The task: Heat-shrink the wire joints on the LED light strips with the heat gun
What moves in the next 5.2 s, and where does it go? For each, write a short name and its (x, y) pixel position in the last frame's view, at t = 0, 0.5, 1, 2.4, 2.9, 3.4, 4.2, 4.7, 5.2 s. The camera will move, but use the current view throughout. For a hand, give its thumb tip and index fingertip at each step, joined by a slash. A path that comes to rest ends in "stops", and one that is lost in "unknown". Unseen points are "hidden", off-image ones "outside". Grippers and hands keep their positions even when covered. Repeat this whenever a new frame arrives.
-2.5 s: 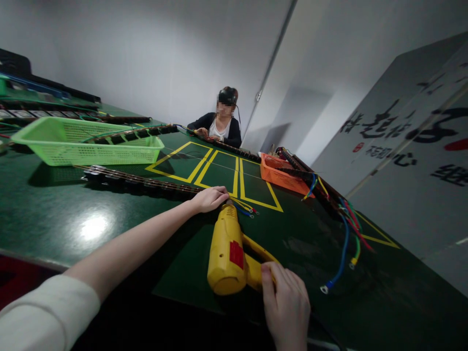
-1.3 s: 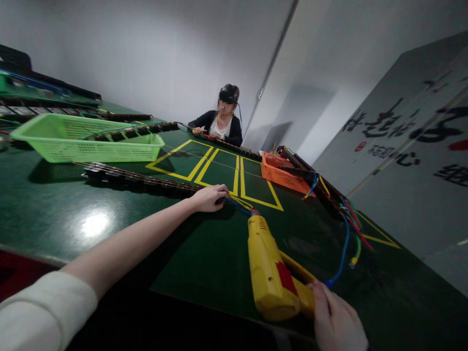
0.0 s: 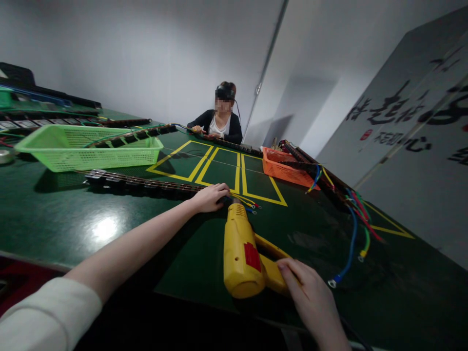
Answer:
yellow heat gun: (244, 252) (272, 263) (236, 246) (229, 247) (230, 247) (227, 245) (237, 247) (249, 252) (227, 245)
left hand: (223, 203)/(230, 198) (222, 202)/(229, 198) (223, 203)/(230, 198) (220, 203)/(230, 196) (226, 190)/(230, 192) (228, 193)/(227, 192) stops
right hand: (281, 264)/(275, 268) (305, 275)/(304, 279) (266, 259)/(266, 271) (213, 293)/(239, 224) (212, 294)/(240, 225) (208, 291)/(239, 227) (221, 286)/(251, 228) (232, 287)/(265, 235) (211, 289)/(241, 226)

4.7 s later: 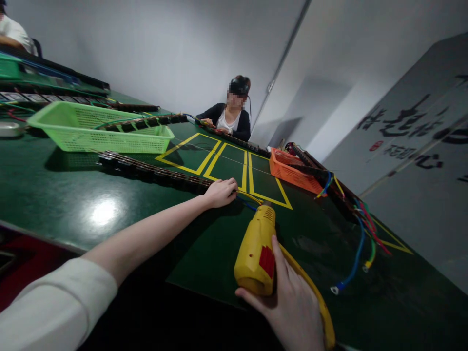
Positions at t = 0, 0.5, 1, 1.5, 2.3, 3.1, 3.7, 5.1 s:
yellow heat gun: (259, 252) (237, 242) (234, 241) (255, 247) (231, 241) (252, 249) (233, 241) (236, 241)
right hand: (240, 284)/(276, 236) (219, 284)/(252, 225) (215, 280)/(247, 223) (238, 278)/(271, 231) (209, 282)/(248, 223) (236, 278)/(270, 232) (216, 280)/(250, 224) (219, 277)/(250, 228)

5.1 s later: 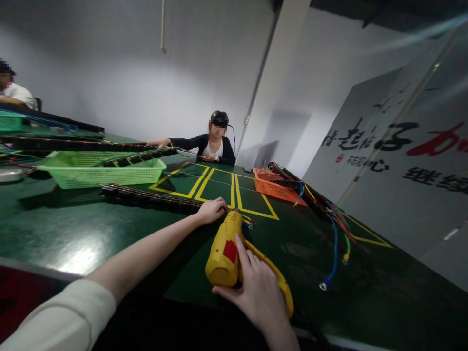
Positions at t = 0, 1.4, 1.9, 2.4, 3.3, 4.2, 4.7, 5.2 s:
yellow heat gun: (227, 250) (219, 248) (245, 254) (238, 250) (242, 255) (217, 247) (244, 250) (220, 263)
left hand: (223, 209)/(227, 210) (225, 207)/(224, 208) (224, 206)/(225, 209) (228, 199)/(224, 206) (227, 197)/(224, 206) (227, 196)/(225, 205) (228, 196)/(225, 206) (219, 190)/(222, 198)
right hand: (214, 286)/(237, 236) (208, 280)/(230, 233) (235, 281)/(255, 239) (228, 276)/(249, 235) (231, 282)/(252, 238) (206, 279)/(227, 231) (233, 272)/(254, 234) (218, 293)/(228, 245)

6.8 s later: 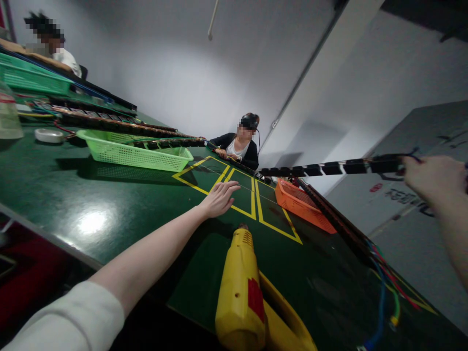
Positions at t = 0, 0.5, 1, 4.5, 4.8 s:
long black LED strip with colored wires: (336, 168) (329, 206) (311, 201) stops
long black LED strip with colored wires: (121, 122) (121, 122) (121, 122) hidden (148, 136)
left hand: (232, 199)/(240, 188) (235, 203)/(239, 195) (237, 206)/(237, 203) unknown
right hand: (399, 154)/(414, 167) (341, 205)/(346, 202) (313, 213)/(318, 210) (302, 247)/(298, 233) (312, 251)/(308, 239)

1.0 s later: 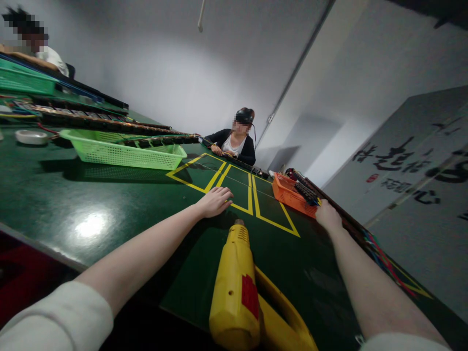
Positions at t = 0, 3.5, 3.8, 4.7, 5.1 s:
yellow heat gun: (238, 287) (238, 287) (238, 287) (236, 286) (254, 299)
long black LED strip with colored wires: (108, 120) hidden (132, 132) (164, 192) (162, 192)
right hand: (310, 205)/(315, 202) (299, 240)/(295, 226) (309, 243)/(305, 231) (248, 247)/(246, 230) (259, 255)/(253, 232)

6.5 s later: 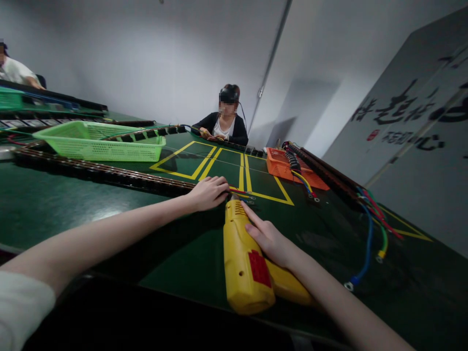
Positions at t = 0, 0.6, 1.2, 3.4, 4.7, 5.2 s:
yellow heat gun: (246, 258) (275, 269) (253, 270) (273, 272) (265, 266) (265, 265)
long black LED strip with colored wires: (128, 177) (128, 179) (130, 180) (132, 179) (117, 177) (116, 176)
left hand: (227, 193)/(228, 191) (220, 198)/(229, 195) (220, 200)/(229, 198) (267, 207)/(288, 158) (214, 199)/(225, 197) (215, 199)/(225, 197)
right hand: (245, 221)/(241, 201) (269, 229)/(262, 210) (250, 229)/(245, 207) (269, 232)/(263, 211) (265, 229)/(259, 210) (263, 228)/(257, 209)

